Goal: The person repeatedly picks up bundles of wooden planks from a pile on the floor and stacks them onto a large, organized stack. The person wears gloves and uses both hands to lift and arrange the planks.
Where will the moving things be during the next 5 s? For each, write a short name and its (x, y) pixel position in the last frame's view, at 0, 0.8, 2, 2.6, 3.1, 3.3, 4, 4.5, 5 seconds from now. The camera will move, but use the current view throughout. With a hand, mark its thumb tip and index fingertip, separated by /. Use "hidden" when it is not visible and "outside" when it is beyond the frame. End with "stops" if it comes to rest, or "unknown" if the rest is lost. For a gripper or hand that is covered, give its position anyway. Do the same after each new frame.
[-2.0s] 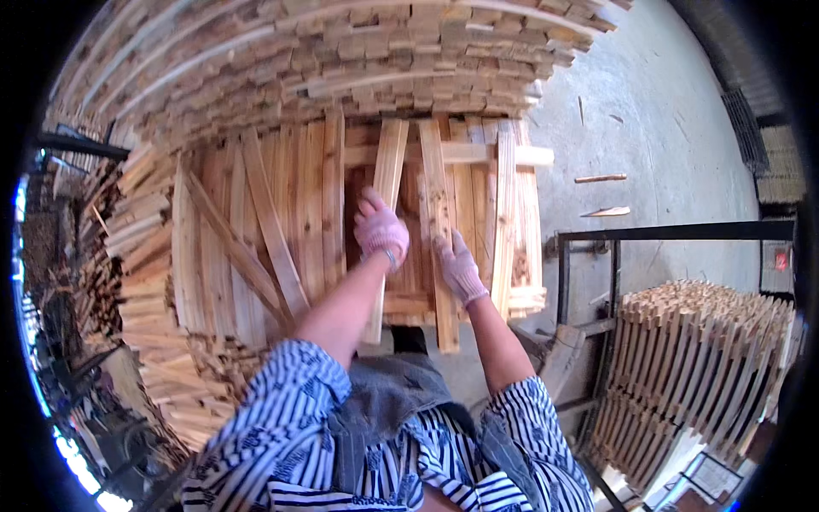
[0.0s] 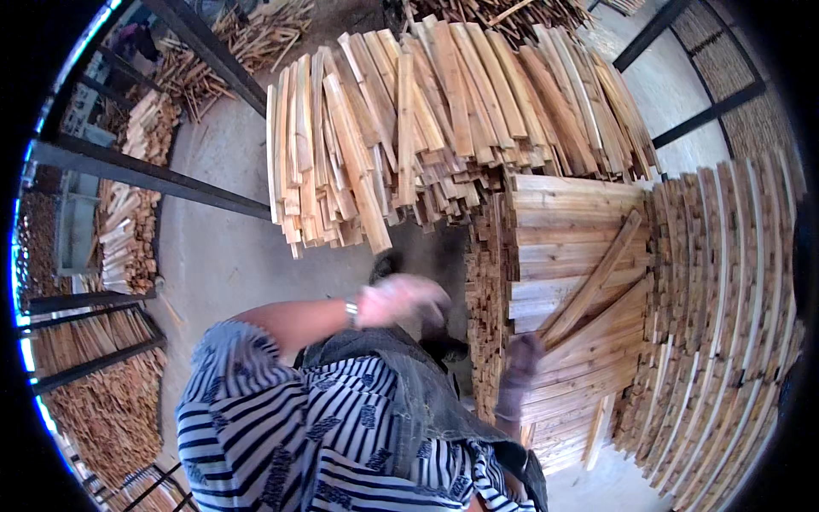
bundle of wooden planks: (358, 160) (337, 132) (357, 144) (387, 186) (436, 167) (510, 175) (728, 306) (699, 290) (693, 308)
left hand: (422, 309)/(439, 300) (333, 160)/(346, 177) (358, 173)/(381, 183) (372, 225)/(382, 225) (384, 191)/(389, 173) (456, 165)/(471, 155) (654, 335)/(690, 279) (654, 303)/(666, 264) (667, 312)/(670, 271)
right hand: (519, 347)/(526, 335) (365, 145)/(396, 149) (424, 205)/(426, 213) (387, 208)/(394, 220) (423, 215)/(444, 183) (478, 207)/(537, 179) (639, 333)/(691, 335) (643, 302)/(659, 312) (645, 318)/(657, 355)

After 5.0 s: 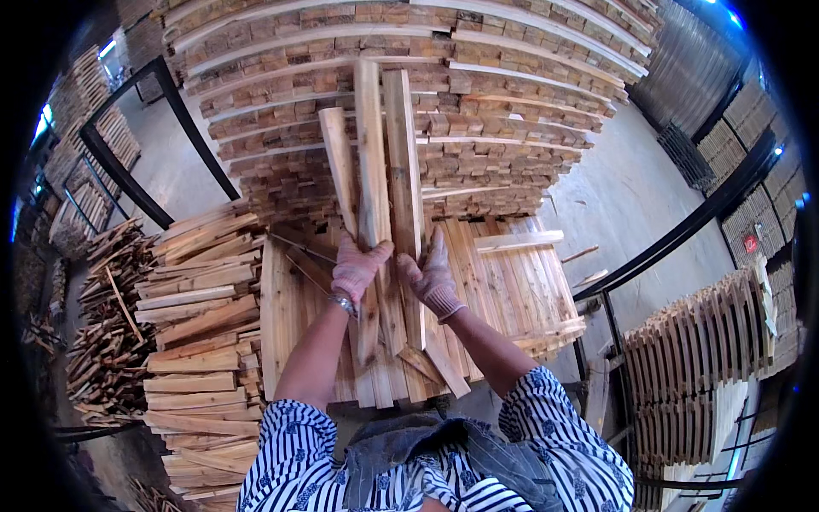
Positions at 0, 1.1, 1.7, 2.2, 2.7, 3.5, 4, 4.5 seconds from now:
bundle of wooden planks: (380, 218) (262, 364) (311, 350) (362, 333) (436, 295) (438, 330) hidden hidden
reddish wooden plank: hidden hidden hidden hidden hidden (438, 330) (512, 290) (496, 302)
left hand: (389, 243)/(349, 228) (252, 368)/(270, 359) (294, 338)/(303, 331) (353, 327)/(362, 321) (453, 299)/(428, 289) (429, 314)/(435, 314) (501, 307)/(481, 289) (379, 338)/(346, 325)
right hand: (399, 265)/(440, 232) (356, 310)/(370, 278) (467, 311)/(481, 288) (473, 305)/(490, 302) (489, 309)/(507, 296) (472, 352)/(473, 320) (522, 303)/(521, 298) (495, 310)/(507, 290)

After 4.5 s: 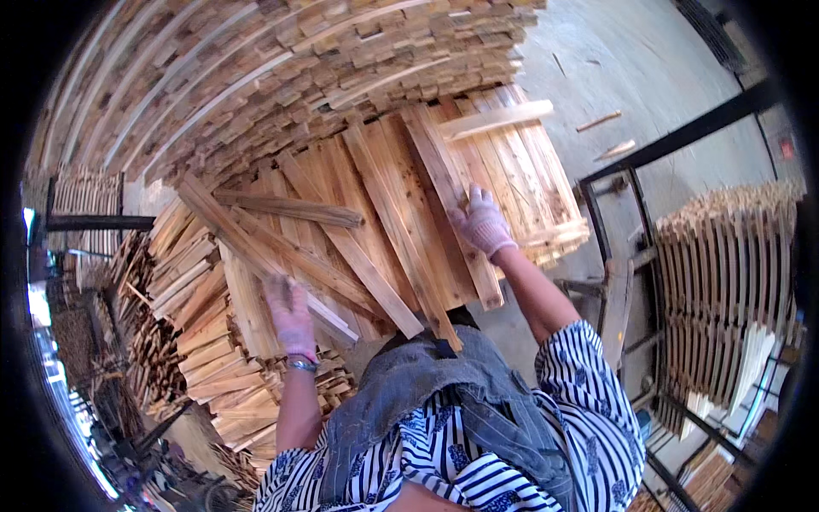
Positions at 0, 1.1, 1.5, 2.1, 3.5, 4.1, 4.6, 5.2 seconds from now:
bundle of wooden planks: hidden hidden hidden hidden (301, 462) (296, 466) (296, 462) (310, 438)
dark wooden plank: (289, 209) (257, 210) (305, 224) (481, 196) hidden hidden hidden hidden
light brown wooden plank: (262, 256) (281, 276) (283, 277) (277, 279) stops
left hand: (301, 284)/(274, 275) (312, 270)/(277, 284) (308, 269)/(274, 284) (292, 325)/(274, 321) (325, 470)/(342, 466) (302, 475)/(313, 468) (297, 462)/(307, 462) (316, 455)/(327, 447)
right hand: (450, 217)/(467, 186) (327, 219)/(317, 194) (362, 258)/(367, 236) (498, 232)/(503, 217) (308, 473)/(291, 449) (288, 470)/(279, 441) (295, 467)/(275, 435) (315, 443)/(309, 414)

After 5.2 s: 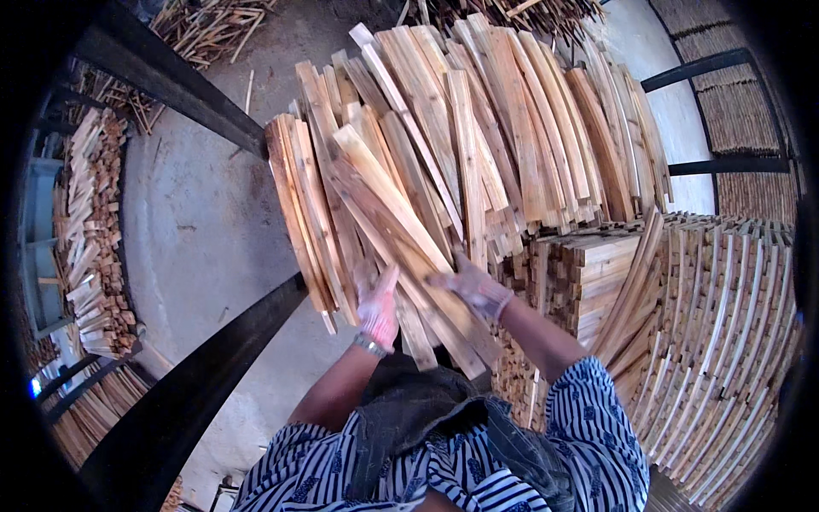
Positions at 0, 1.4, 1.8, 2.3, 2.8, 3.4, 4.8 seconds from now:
bundle of wooden planks: (407, 250) (669, 410) (654, 400) (639, 419) (587, 453) (574, 441) (575, 439)
left hand: (388, 268)/(371, 261) (642, 429)/(655, 386) (616, 417)/(633, 395) (643, 404)/(639, 398) (598, 449)/(595, 437) (578, 441)/(586, 414) (581, 420)/(594, 400)
right hand: (425, 281)/(445, 254) (622, 454)/(656, 422) (617, 435)/(639, 428) (636, 451)/(635, 429) (595, 463)/(591, 455) (579, 448)/(583, 451) (580, 447)/(576, 443)

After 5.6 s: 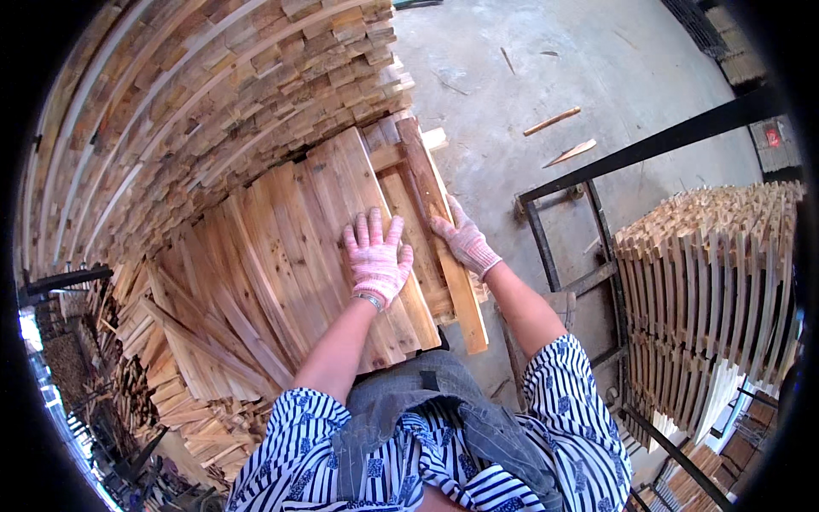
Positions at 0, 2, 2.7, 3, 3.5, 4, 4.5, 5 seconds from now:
left hand: (406, 247)/(395, 219) (295, 471)/(297, 464) (273, 458)/(291, 454) (263, 471)/(280, 464) (260, 466)/(272, 464) (290, 461)/(299, 451) (261, 485)/(262, 470) (300, 470)/(302, 460)
right hand: (433, 219)/(449, 195) (290, 326)/(283, 315) (260, 442)/(274, 443) (257, 444)/(266, 447) (253, 443)/(272, 440) (273, 430)/(287, 426) (240, 467)/(257, 456) (261, 472)/(280, 454)

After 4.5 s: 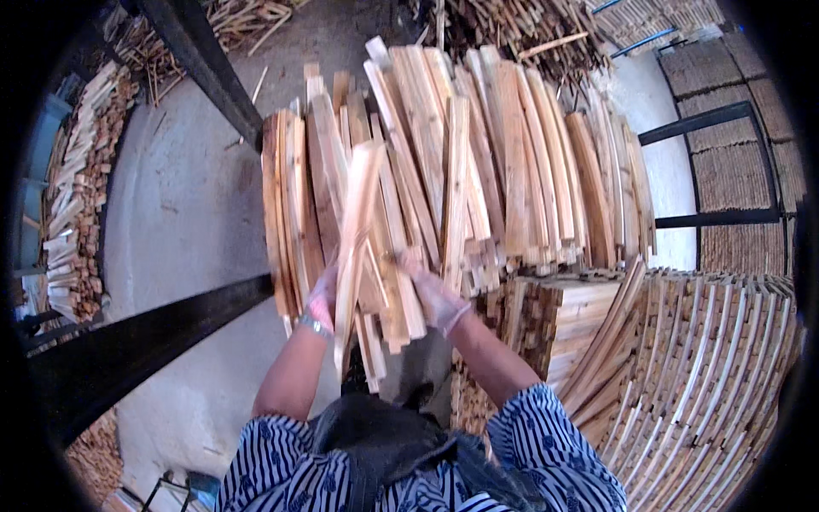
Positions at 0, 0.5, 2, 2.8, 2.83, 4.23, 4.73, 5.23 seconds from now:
bundle of wooden planks: (371, 250) (393, 318) (430, 416) (686, 489) (691, 486) (648, 395) (648, 358) (652, 349)
left hand: (333, 248)/(351, 246) (372, 372)/(365, 348) (365, 377)/(371, 370) (617, 498)/(643, 462) (625, 496)/(651, 460) (630, 394)/(635, 374) (634, 364)/(630, 348) (619, 358)/(633, 348)
right hand: (411, 252)/(389, 259) (425, 354)/(408, 348) (418, 437)/(418, 397) outside/(638, 487) outside/(644, 485) (546, 469)/(551, 479) (544, 503)/(542, 495) (537, 499)/(540, 500)

